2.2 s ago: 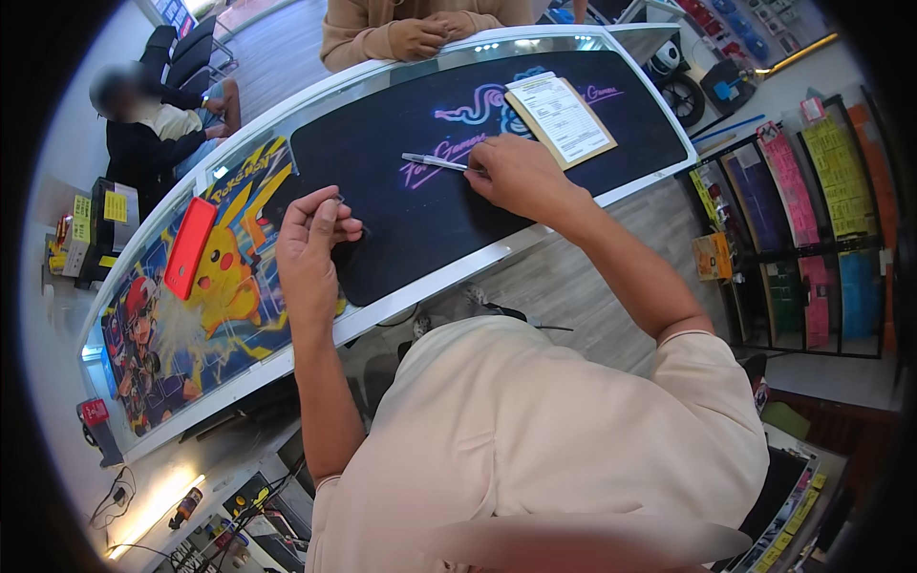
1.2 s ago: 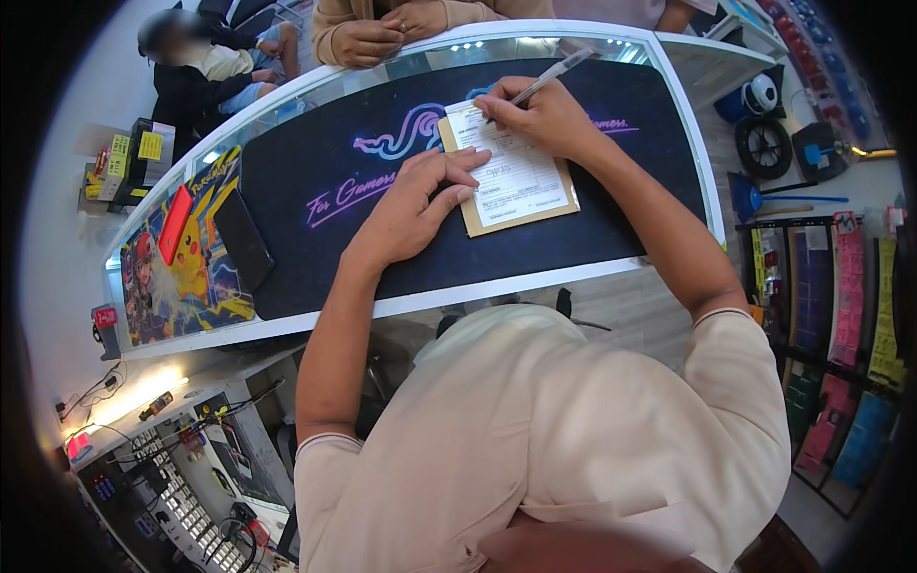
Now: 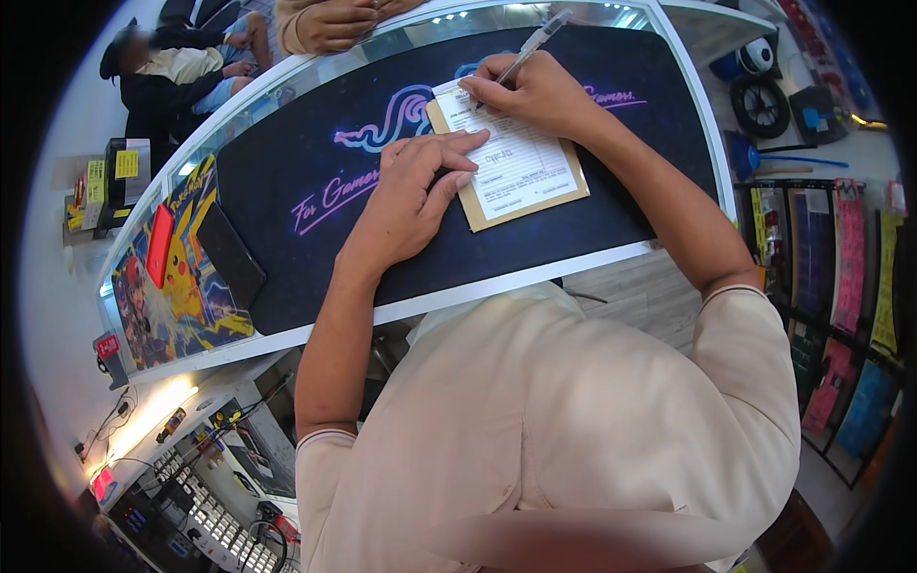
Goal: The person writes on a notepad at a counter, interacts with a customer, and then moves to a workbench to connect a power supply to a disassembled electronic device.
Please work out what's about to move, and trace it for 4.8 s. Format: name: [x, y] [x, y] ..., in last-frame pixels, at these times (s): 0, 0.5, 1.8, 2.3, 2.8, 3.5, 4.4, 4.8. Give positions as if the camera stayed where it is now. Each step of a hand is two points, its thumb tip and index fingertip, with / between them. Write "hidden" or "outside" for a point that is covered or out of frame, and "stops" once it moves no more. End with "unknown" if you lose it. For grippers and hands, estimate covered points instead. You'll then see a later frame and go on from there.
silver ballpoint pen: [523, 56] [521, 52] [521, 43] [607, 100] [633, 113] [650, 108] [799, 235] [818, 181]
small SIM card tray: hidden hidden hidden hidden [412, 207] [324, 227] hidden hidden
left hand: [464, 176]/[469, 169] [462, 175]/[467, 169] [453, 164]/[461, 158] [521, 215]/[527, 209] [402, 220]/[404, 211] [314, 233]/[311, 230] [767, 245]/[768, 237] [793, 131]/[789, 128]
right hand: [466, 87]/[476, 94] [467, 84]/[481, 93] [491, 30]/[496, 58] [537, 114]/[537, 121] [566, 92]/[552, 93] [582, 81]/[562, 87] [798, 229]/[786, 226] [815, 170]/[810, 182]

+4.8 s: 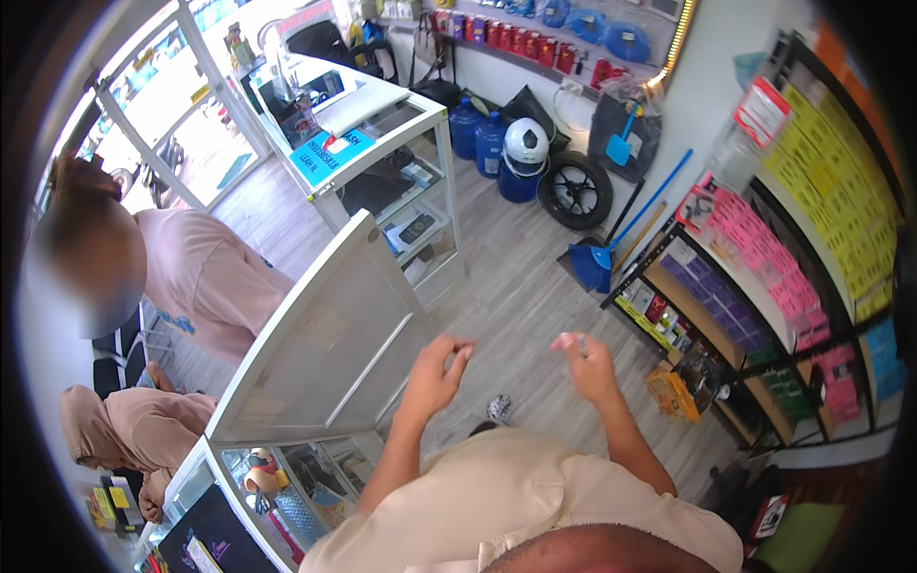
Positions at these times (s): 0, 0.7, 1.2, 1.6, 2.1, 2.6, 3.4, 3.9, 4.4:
silver ballpoint pen: [582, 345] [540, 87] [450, 68] [348, 89] [330, 102] [326, 105] [341, 103] [403, 92] [514, 127]
strip of clear tape: hidden hidden hidden hidden hidden hidden hidden [422, 92] [535, 115]
left hand: [468, 351]/[469, 342] [487, 146]/[488, 148] [434, 120]/[432, 124] [394, 109]/[392, 115] [370, 89]/[368, 94] [344, 99]/[345, 108] [339, 110]/[339, 115] [423, 93]/[425, 93] [540, 111]/[547, 111]
right hand: [562, 341]/[566, 364] [525, 85]/[520, 89] [442, 73]/[441, 77] [349, 91]/[342, 95] [338, 101]/[331, 109] [332, 104]/[328, 111] [345, 103]/[345, 107] [420, 88]/[419, 93] [523, 116]/[524, 121]

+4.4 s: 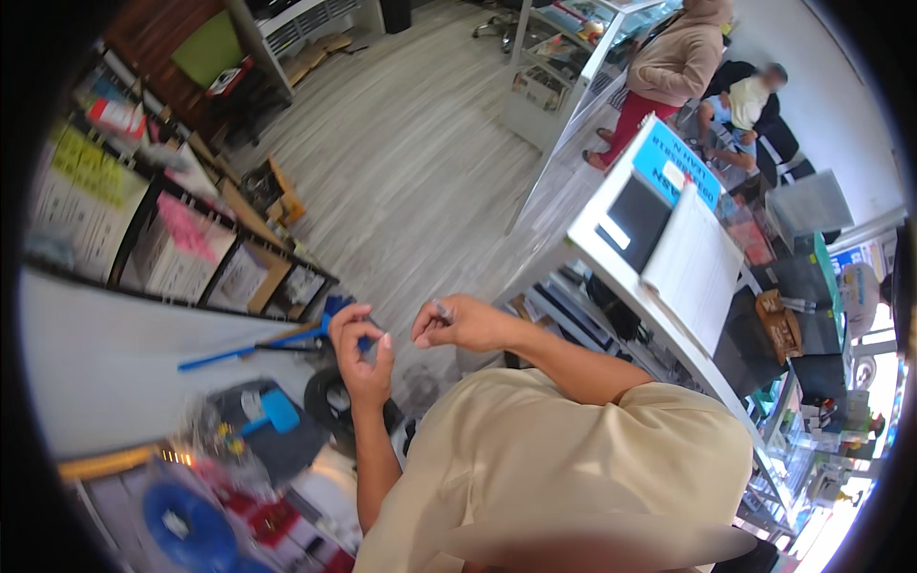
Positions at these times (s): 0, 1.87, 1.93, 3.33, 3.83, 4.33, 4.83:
silver ballpoint pen: [441, 312] outside outside outside stops
strip of clear tape: [401, 340] outside outside outside stops
left hand: [389, 337]/[377, 335] outside outside outside stops
right hand: [423, 345]/[422, 340] outside outside outside outside outside outside

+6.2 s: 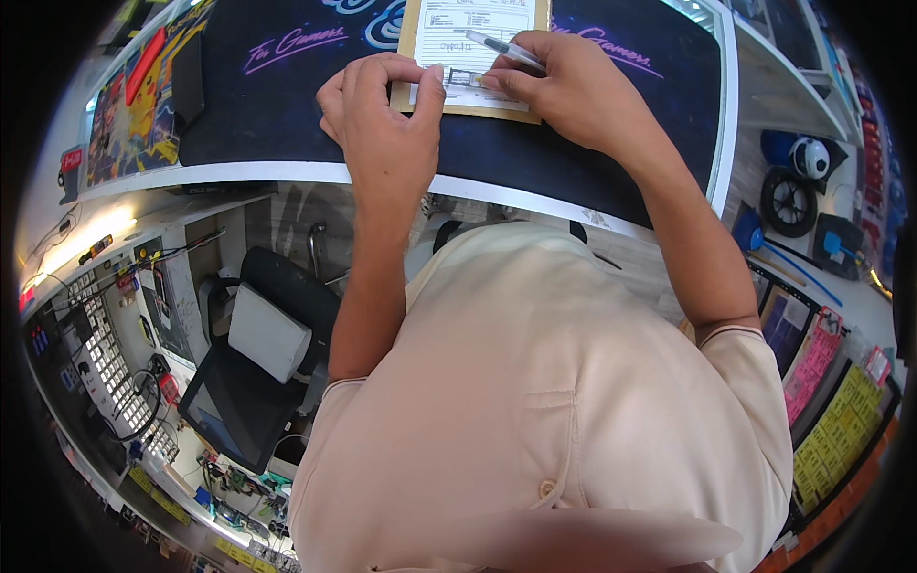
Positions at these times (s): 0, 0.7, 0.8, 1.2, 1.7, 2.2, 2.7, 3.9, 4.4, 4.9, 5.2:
silver ballpoint pen: [510, 52] [513, 51] [529, 55] [524, 134] [717, 122] [616, 150] [569, 136] [649, 154] [649, 147] stops
black smartphone with blue edges: [188, 83] [188, 83] [188, 83] [188, 83] [188, 83] [188, 83] [188, 83] [198, 52] [145, 54] [164, 120] [158, 136]
small SIM card tray: [464, 77] [463, 83] [464, 83] [462, 87] [460, 92] stops
left hand: [443, 77]/[421, 76] [441, 87]/[414, 84] [432, 86]/[407, 80] [470, 135]/[472, 85] [494, 142]/[505, 78] [484, 23]/outside outside [226, 57]/[226, 30] [195, 64]/outside [157, 101]/[185, 52] [140, 128]/[182, 60]
right hand: [491, 75]/[508, 66] [512, 70]/[540, 66] [509, 71]/[538, 56] [530, 128]/[503, 96] [754, 76]/[669, 69] [572, 162]/[587, 112] [535, 141]/[551, 93] [642, 108]/[629, 95] stops

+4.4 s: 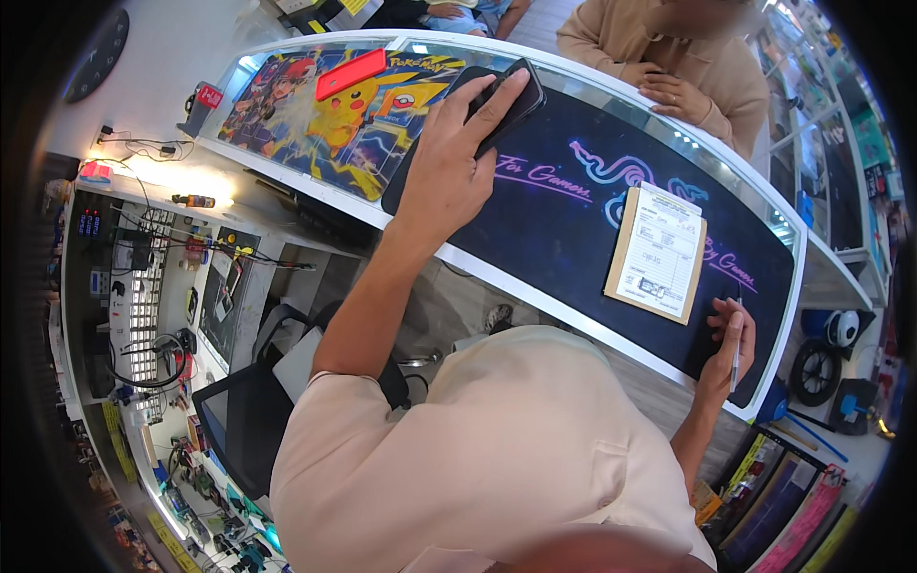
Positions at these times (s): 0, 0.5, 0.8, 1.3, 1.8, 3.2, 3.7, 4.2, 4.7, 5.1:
black smartphone with blue edges: [497, 112] [445, 171] [441, 184] [438, 191] [440, 196] [466, 201] [444, 197] [444, 188] [466, 168] [459, 156]
left hand: [478, 141]/[516, 76] [414, 139]/[453, 113] [382, 148]/[457, 122] [365, 166]/[450, 123] [351, 179]/[442, 123] [431, 161]/[469, 184] [407, 158]/[477, 162] [417, 156]/[467, 153] [474, 149]/[448, 131] [336, 113]/[350, 54]
right hand: [738, 314]/[728, 300] [740, 312]/[731, 299] [741, 311]/[732, 298] [741, 312]/[732, 301] [741, 313]/[733, 301] [738, 312]/[730, 301] [738, 313]/[731, 301] [735, 313]/[727, 303] [741, 316]/[728, 302] [833, 415]/[833, 364]

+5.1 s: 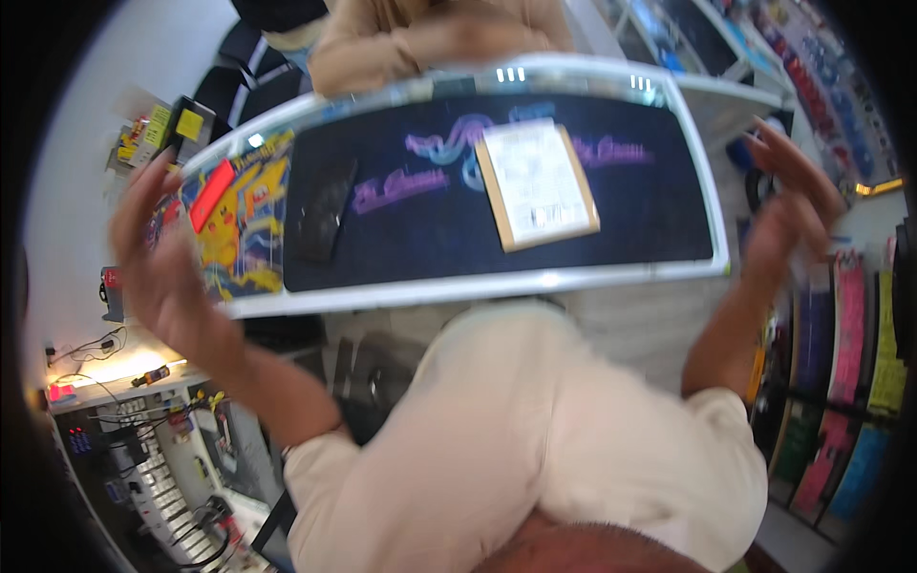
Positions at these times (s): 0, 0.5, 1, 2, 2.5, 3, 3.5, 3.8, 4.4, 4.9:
silver ballpoint pen: hidden hidden hidden [685, 207] [682, 194] [688, 200] [690, 220] [677, 195] [635, 171] [637, 167]
black smartphone with blue edges: [324, 209] [324, 209] [324, 209] [327, 187] [246, 239] [253, 245] [335, 214] [358, 207] [349, 198] [331, 205]
left hand: [185, 241]/[177, 191] [330, 561]/[245, 516] [320, 379]/[265, 320] [342, 207]/[298, 183] [238, 246]/[237, 204] [218, 251]/[265, 198] [327, 195]/[331, 190] [347, 198]/[316, 194] [380, 210]/[326, 188] [345, 190]/[300, 176]
right hand: [785, 200]/[753, 158] [653, 493]/[620, 361] [610, 362]/[554, 255] [699, 196]/[663, 191] [699, 187]/[667, 185] [709, 188]/[668, 181] [676, 182]/[655, 177] [631, 169]/[621, 178] [591, 153]/[582, 173] [594, 149]/[584, 169]

